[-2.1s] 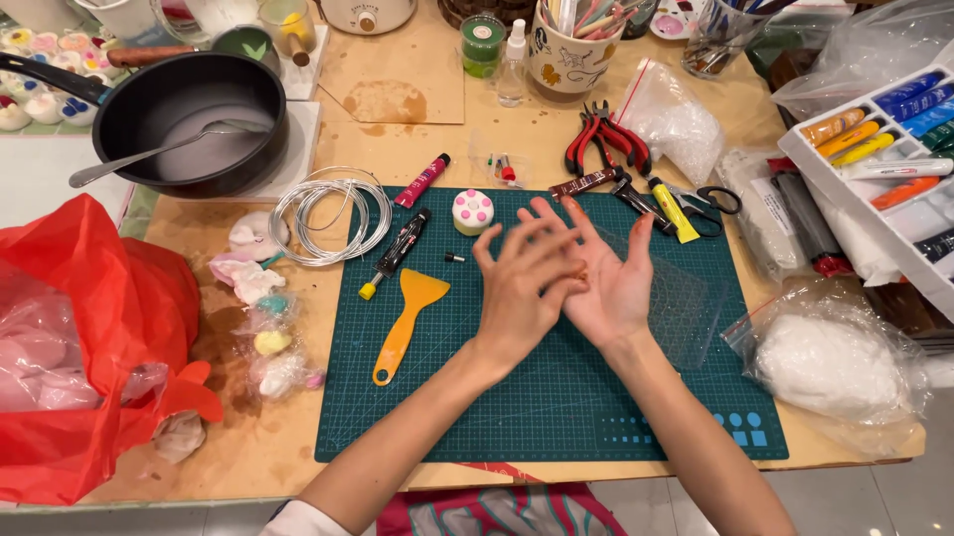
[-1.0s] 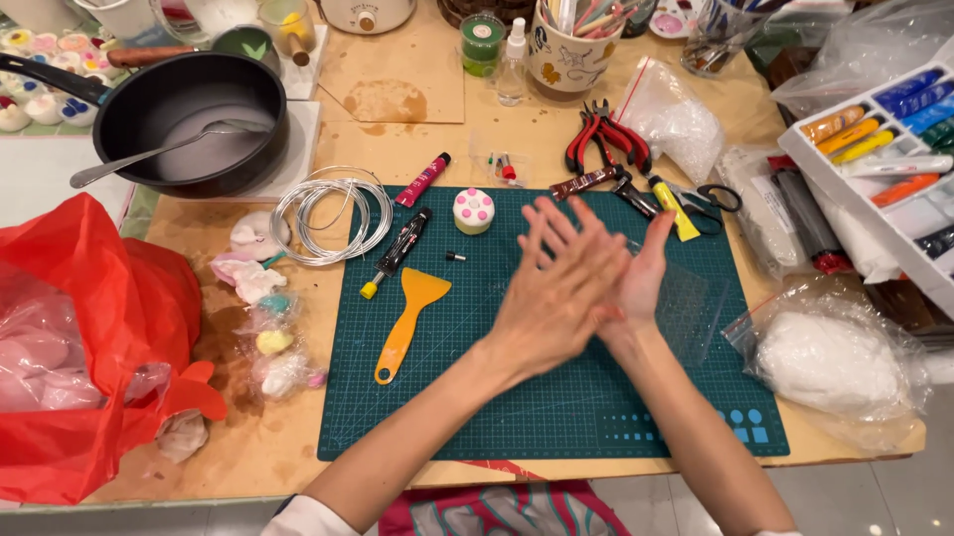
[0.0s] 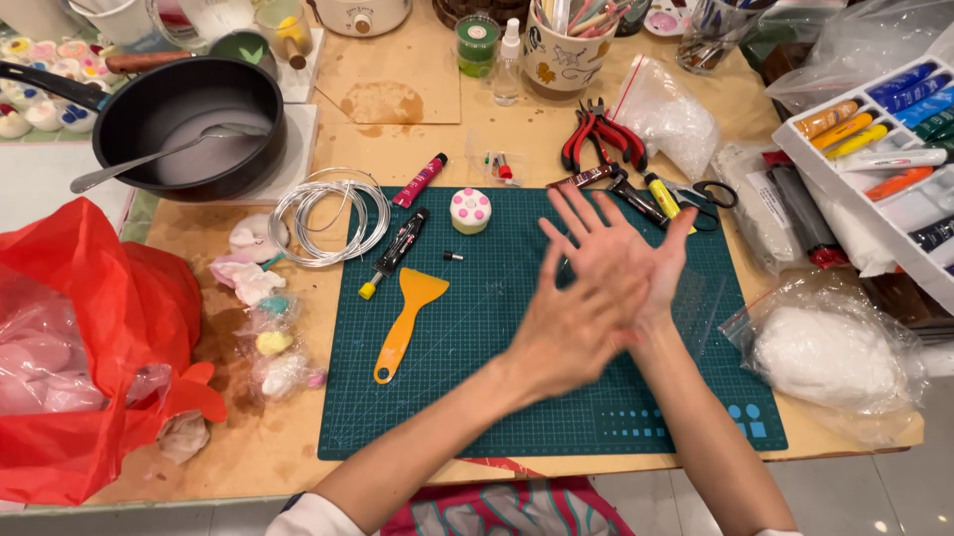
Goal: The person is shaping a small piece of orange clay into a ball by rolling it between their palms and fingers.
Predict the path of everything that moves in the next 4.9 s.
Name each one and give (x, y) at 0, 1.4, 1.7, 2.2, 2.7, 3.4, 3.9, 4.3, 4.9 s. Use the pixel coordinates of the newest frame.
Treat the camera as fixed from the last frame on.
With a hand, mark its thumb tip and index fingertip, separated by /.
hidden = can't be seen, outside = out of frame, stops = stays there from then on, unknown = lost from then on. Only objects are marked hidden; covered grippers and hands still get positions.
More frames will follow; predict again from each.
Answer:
small piece of orange clay: hidden (644, 273) (636, 273) (583, 259) (589, 279) hidden hidden hidden hidden
left hand: (635, 342)/(645, 287) (631, 336)/(637, 270) (625, 319)/(636, 261) (586, 274)/(588, 250) (583, 280)/(562, 233) (618, 302)/(600, 223) (654, 380)/(639, 278) (688, 368)/(670, 266) (672, 318)/(648, 227)
right hand: (705, 211)/(587, 182) (731, 202)/(614, 161) (714, 205)/(598, 168) (676, 217)/(576, 180) (663, 211)/(561, 181) (650, 218)/(557, 191) (732, 207)/(649, 174) (741, 209)/(646, 172) (719, 211)/(607, 177)

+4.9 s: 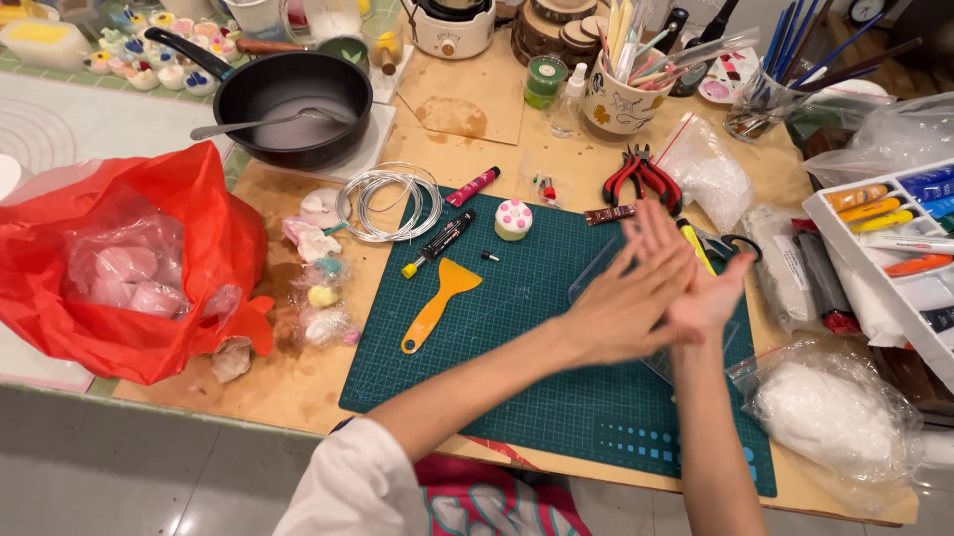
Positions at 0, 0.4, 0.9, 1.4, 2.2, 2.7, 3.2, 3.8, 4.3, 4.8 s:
small piece of orange clay: hidden hidden (648, 262) hidden hidden (607, 224) (614, 233) (596, 234) (705, 299) (703, 295)
left hand: (699, 341)/(689, 255) (680, 301)/(685, 275) (637, 264)/(651, 242) (660, 297)/(673, 272) (542, 186)/(564, 213) (609, 231)/(609, 218) (604, 223)/(625, 217) (579, 208)/(600, 246) (682, 341)/(701, 297) (685, 337)/(705, 291)
right hand: (759, 254)/(656, 206) (754, 253)/(655, 203) (719, 244)/(626, 207) (758, 245)/(661, 194) (644, 237)/(621, 252) (679, 234)/(667, 237) (711, 225)/(700, 226) (707, 231)/(705, 221) (811, 260)/(725, 204) (767, 250)/(665, 198)

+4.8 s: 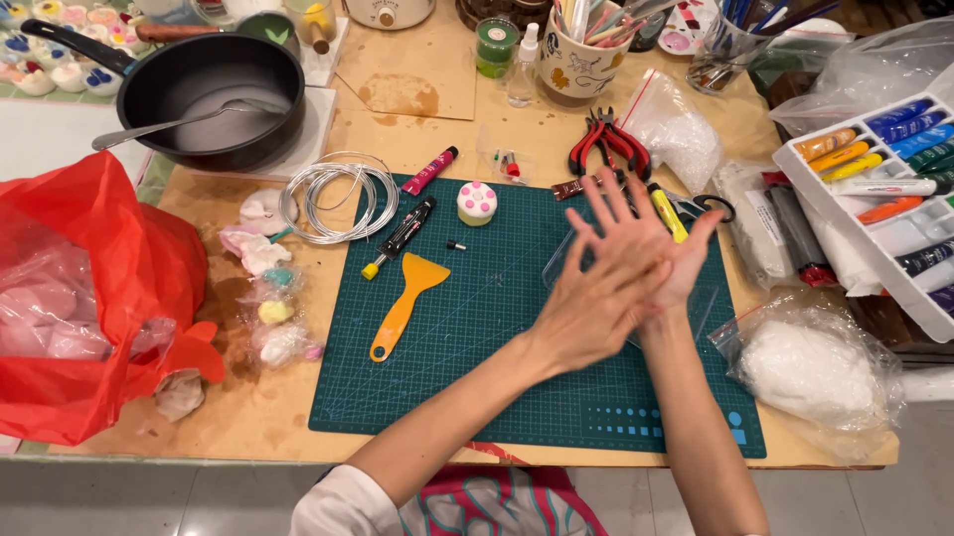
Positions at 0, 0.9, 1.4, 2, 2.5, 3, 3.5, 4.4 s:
small piece of orange clay: (671, 264) (668, 257) (651, 252) (593, 219) hidden hidden hidden hidden
left hand: (656, 311)/(673, 262) (659, 285)/(672, 251) (655, 287)/(664, 243) (580, 219)/(598, 217) (582, 213)/(614, 228) (571, 209)/(575, 209) (569, 229)/(572, 209) (516, 178)/(553, 192)
right hand: (731, 213)/(624, 166) (718, 206)/(623, 160) (725, 212)/(618, 171) (622, 199)/(594, 167) (625, 202)/(618, 205) (629, 202)/(533, 213) (639, 200)/(540, 230) (628, 214)/(606, 240)

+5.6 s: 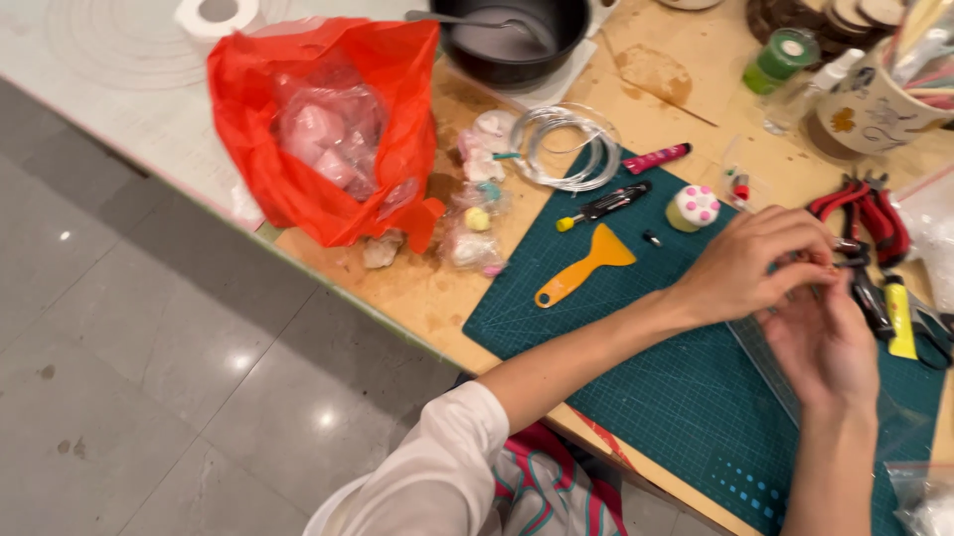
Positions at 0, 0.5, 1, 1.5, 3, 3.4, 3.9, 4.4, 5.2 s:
small piece of orange clay: hidden (853, 289) (829, 276) hidden hidden (809, 276) (864, 323) (924, 374) hidden
left hand: (827, 279)/(815, 267) (851, 301)/(857, 279) (848, 296)/(844, 283) (833, 282)/(822, 324) (850, 289)/(856, 269) (834, 244)/(819, 238) (830, 226)/(828, 235) (895, 471)/outside (908, 436)/outside
right hand: (860, 277)/(807, 265) (867, 294)/(823, 285) (837, 291)/(809, 281) (841, 294)/(849, 257) (877, 285)/(825, 268) (837, 285)/(795, 274) (947, 291)/(814, 247) outside/(938, 261) outside/(898, 246)

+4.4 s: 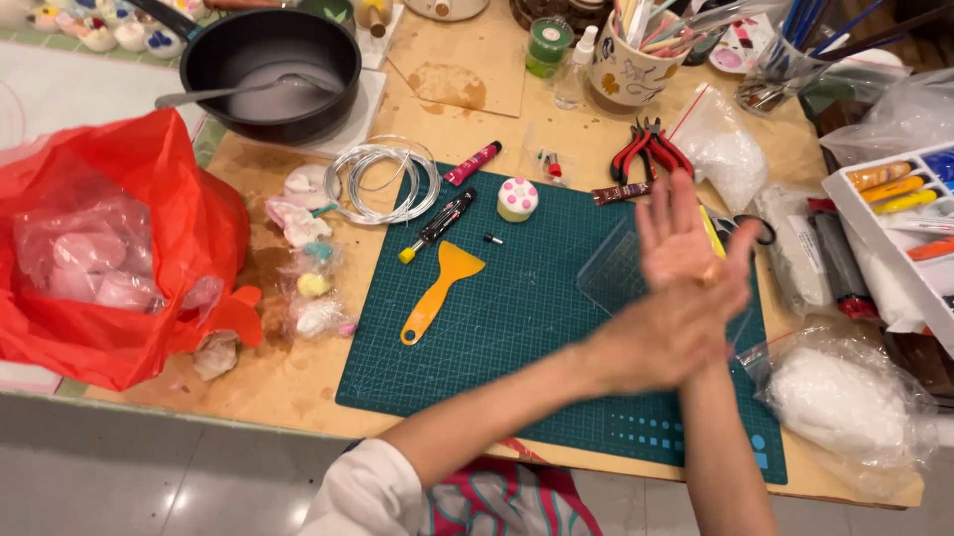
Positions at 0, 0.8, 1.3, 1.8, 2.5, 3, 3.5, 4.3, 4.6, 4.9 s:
small piece of orange clay: (711, 274) hidden hidden hidden hidden hidden hidden hidden (649, 220) (647, 217)
left hand: (719, 361)/(737, 303) (714, 330)/(724, 262) (725, 362)/(730, 281) (717, 335)/(714, 252) (718, 311)/(686, 220) (706, 272)/(691, 209) (650, 219)/(666, 211) (638, 224)/(633, 243) (620, 197)/(655, 216) (635, 221)/(655, 217)
right hand: (763, 223)/(687, 181) (746, 219)/(657, 179) (774, 236)/(665, 189) (797, 238)/(681, 184) (778, 211)/(680, 159) (735, 208)/(645, 167) (707, 183)/(628, 160) (684, 210)/(630, 176) (635, 228)/(647, 188) (645, 227)/(650, 206)

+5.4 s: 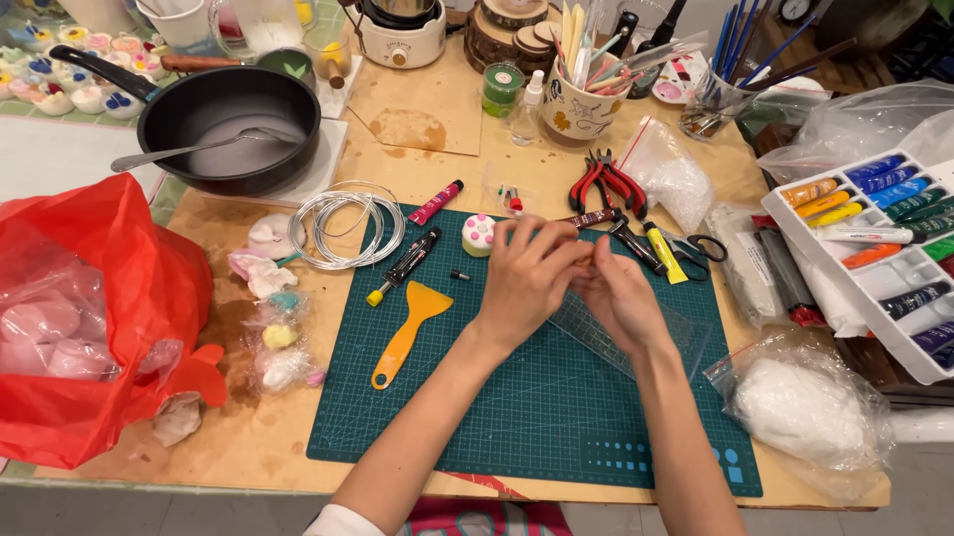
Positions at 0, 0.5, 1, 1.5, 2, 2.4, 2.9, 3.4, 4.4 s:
small piece of orange clay: (589, 244) (585, 240) (567, 263) (570, 265) (573, 266) (575, 268) (584, 260) (593, 253) hidden
left hand: (581, 264)/(583, 246) (569, 250)/(579, 240) (543, 248)/(564, 247) (576, 253)/(568, 247) (578, 274)/(589, 235) (553, 229)/(556, 249) (576, 253)/(566, 253) (592, 270)/(591, 227) (612, 293)/(607, 236)
right hand: (615, 243)/(571, 255) (616, 239)/(564, 245) (580, 254)/(556, 276) (612, 242)/(554, 259) (612, 240)/(581, 235) (587, 262)/(561, 257) (612, 247)/(558, 270) (616, 240)/(583, 249) (663, 238)/(570, 221)

